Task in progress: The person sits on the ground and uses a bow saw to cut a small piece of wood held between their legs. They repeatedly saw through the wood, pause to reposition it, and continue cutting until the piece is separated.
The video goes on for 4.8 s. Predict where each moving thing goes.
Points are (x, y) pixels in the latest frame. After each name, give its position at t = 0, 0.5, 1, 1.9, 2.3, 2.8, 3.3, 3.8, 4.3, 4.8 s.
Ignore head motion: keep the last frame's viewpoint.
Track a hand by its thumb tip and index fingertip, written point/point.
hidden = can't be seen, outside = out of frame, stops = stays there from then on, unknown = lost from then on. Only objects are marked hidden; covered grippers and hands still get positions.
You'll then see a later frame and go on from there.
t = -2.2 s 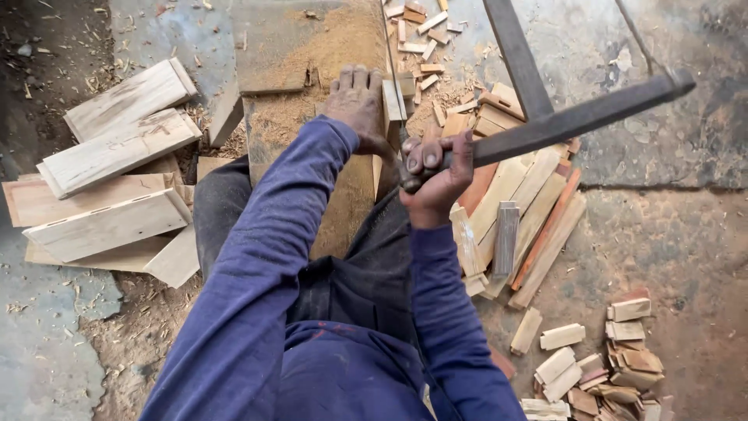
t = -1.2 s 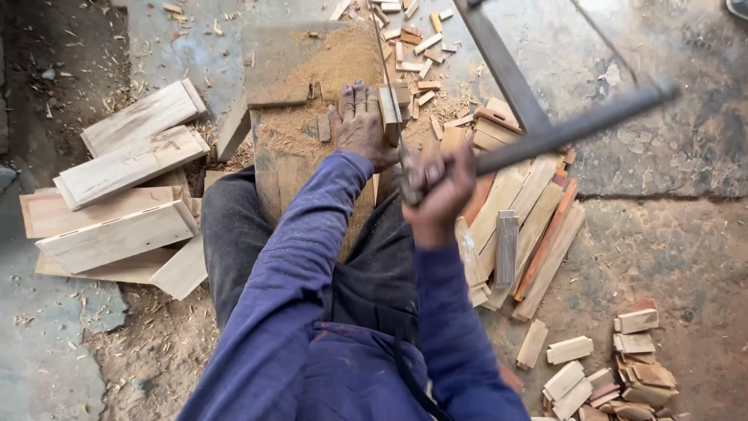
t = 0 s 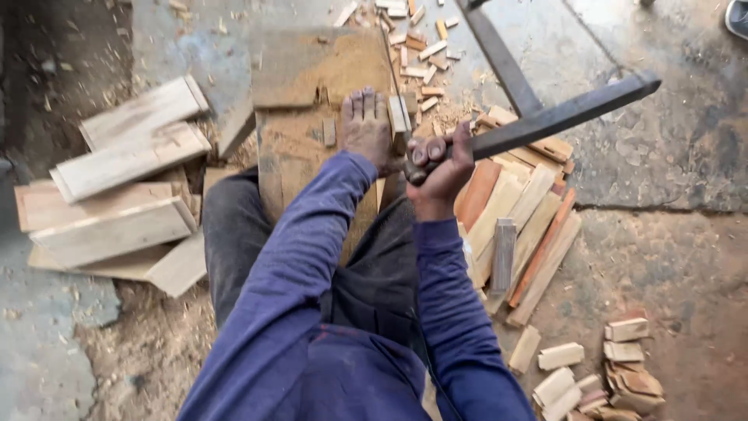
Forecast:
wooden bow saw: (505, 64) (521, 121) (531, 130) (495, 57) (526, 130) (519, 113) (519, 101) (518, 85) (516, 95) (518, 111)
left hand: (409, 168)/(374, 93) (410, 166)/(371, 97) (414, 172)/(376, 97) (407, 178)/(376, 95) stops
right hand: (473, 119)/(447, 145) (511, 294)/(488, 316) (532, 316)/(507, 337) (476, 133)/(450, 153) (528, 331)/(501, 340) (499, 246)/(482, 270) (484, 191)/(459, 218) (472, 166)/(451, 189) (466, 176)/(450, 193) (471, 225)/(458, 239)

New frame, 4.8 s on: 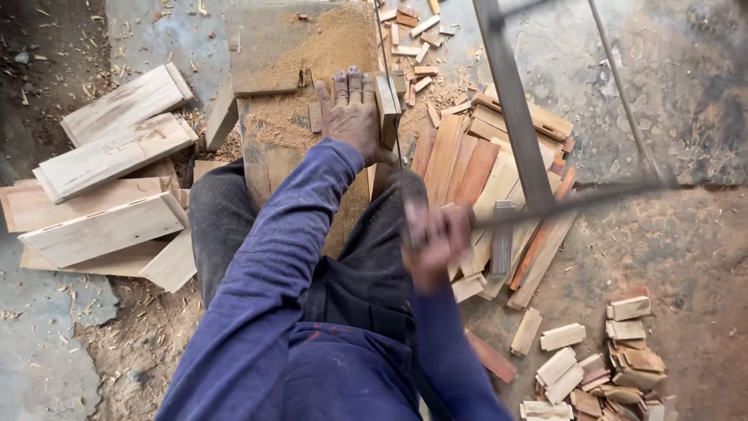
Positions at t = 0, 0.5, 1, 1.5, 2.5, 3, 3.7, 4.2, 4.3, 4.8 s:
wooden bow saw: (512, 91) (528, 128) (524, 120) (512, 91) (503, 52) (526, 114) (505, 63) (523, 108) (518, 99) (522, 108)
small wooden board: (386, 117) (389, 116) (387, 114) (386, 118) (386, 118) (390, 125) (389, 125) (391, 124) (391, 128) (394, 134)
right hand: (462, 213)/(449, 226) (511, 345)/(486, 354) (504, 318)/(487, 336) (484, 235)/(466, 260) (456, 134)/(437, 142) (516, 326)/(498, 336) (471, 166)/(450, 194) (537, 333)/(507, 342) (530, 294)/(506, 311) (515, 341)/(508, 330)

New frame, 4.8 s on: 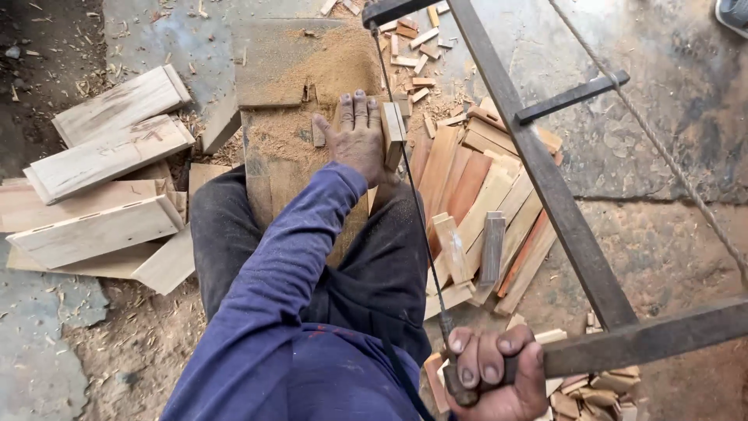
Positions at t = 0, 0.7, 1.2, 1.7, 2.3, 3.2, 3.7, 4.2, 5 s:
wooden bow saw: (522, 131) (527, 134) (511, 86) (495, 56) (515, 89) (520, 109) (510, 77) (515, 81) (508, 68)
small wooden board: (392, 140) (391, 133) (393, 132) (394, 130) (396, 135) (391, 134) (391, 128) (394, 126) (390, 120)
left hand: (400, 180)/(365, 92) (397, 178)/(368, 91) (399, 179)/(370, 88) (399, 174)/(371, 87) (404, 179)/(373, 89) (404, 180)/(371, 91) (401, 179)/(373, 90) (403, 177)/(370, 92) (405, 166)/(373, 123)
right hand: (510, 357)/(502, 343) (530, 339)/(498, 357) (478, 191)/(457, 215) (474, 126)/(451, 145) (480, 181)/(466, 202) (498, 207)/(475, 230) (469, 148)/(448, 175) (466, 144)/(448, 169) (463, 146)/(448, 166)

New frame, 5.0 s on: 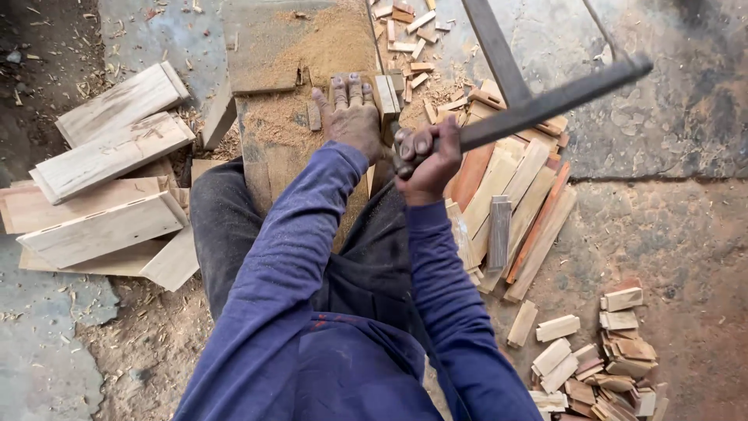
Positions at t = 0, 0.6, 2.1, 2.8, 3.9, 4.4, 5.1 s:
wooden bow saw: (500, 56) (506, 55) (524, 113) (506, 52) (473, 56) (396, 67) (363, 99)
small wooden board: (386, 115) (386, 108) (391, 120) (398, 119) (356, 170) (314, 155) (295, 144)
left hand: (402, 160)/(368, 118) (403, 163)/(366, 94) (402, 172)/(366, 87) (409, 173)/(376, 99) (372, 181)/(350, 131) (320, 178)/(307, 173) (348, 181)/(289, 165)
right hand: (457, 137)/(443, 158) (462, 140)/(442, 160) (507, 297)/(492, 320) (475, 150)/(459, 182) (426, 250)/(428, 247) (423, 282)/(424, 274) (378, 300)/(383, 291)

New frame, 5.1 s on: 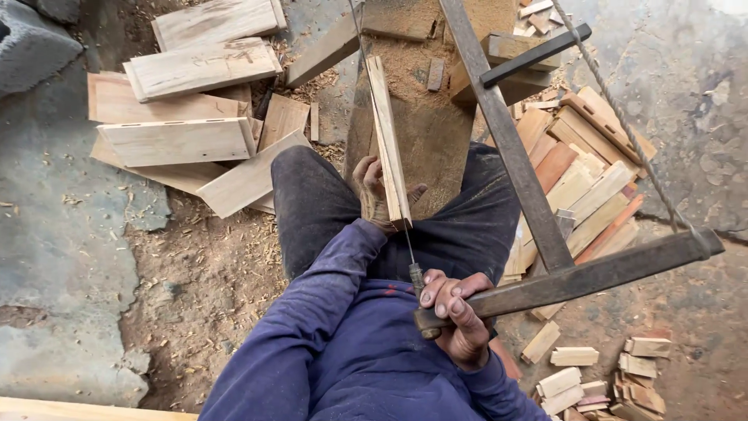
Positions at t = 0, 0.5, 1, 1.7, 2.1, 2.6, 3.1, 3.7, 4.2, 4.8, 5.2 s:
wooden bow saw: (497, 115) (511, 107) (562, 98) (541, 123) (537, 118) (510, 153) (501, 165) (464, 137) (512, 150) outside (724, 203)
small wooden board: (389, 143) (391, 147) (344, 165) (349, 189) (342, 200) (323, 202) (327, 182) (314, 182) (354, 182) (495, 98) (475, 105)
left hand: (425, 189)/(379, 160) (403, 187)/(385, 159) (296, 151)/(311, 134) (276, 162)/(313, 148) (262, 170)/(316, 159) (298, 160)/(317, 166) (279, 156)/(307, 144) (226, 178)/(270, 134) (361, 182)/(354, 168) (482, 141)/(483, 98) (459, 170)/(460, 154)
right hand: (458, 302)/(462, 295) (538, 324)/(535, 315) (583, 376)/(584, 362) (539, 362)/(545, 353) (540, 354)/(546, 346) (486, 374)/(496, 358) (434, 383)/(451, 363) (452, 324)/(459, 323) (463, 353)/(470, 354) (570, 379)/(578, 373) (562, 360)/(562, 353)

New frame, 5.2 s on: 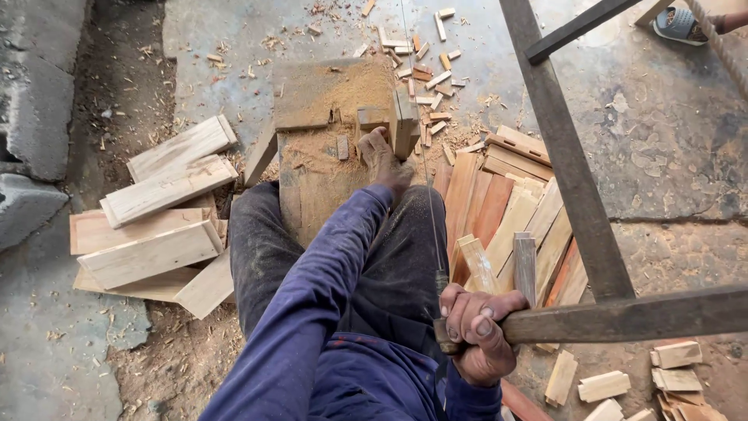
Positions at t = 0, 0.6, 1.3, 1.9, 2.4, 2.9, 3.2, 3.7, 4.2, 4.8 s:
wooden bow saw: (561, 134) (541, 131) (522, 124) (513, 114) (488, 96) (491, 97) (500, 96) (487, 73) (478, 60) (475, 60)
small wooden board: (404, 126) (403, 119) (403, 124) (397, 125) (396, 123) (398, 113) (401, 107) (404, 117) (403, 115) (399, 112)
left hand: (410, 187)/(407, 172) (408, 144)/(389, 120) (424, 156)/(384, 100) (407, 159)/(381, 89) (408, 155)/(377, 93) (413, 136)/(379, 91) (414, 139)/(378, 92) (413, 137)/(381, 93) (407, 140)/(376, 91) (413, 133)/(375, 90)
right hand: (483, 321)/(489, 317) (490, 325)/(490, 324) (496, 332)/(491, 344) (495, 331)/(490, 342) (512, 265)/(490, 272) (531, 277)/(492, 294) (520, 284)/(501, 299) (469, 176)/(464, 203) (451, 138)/(445, 167) (448, 133)/(443, 155)

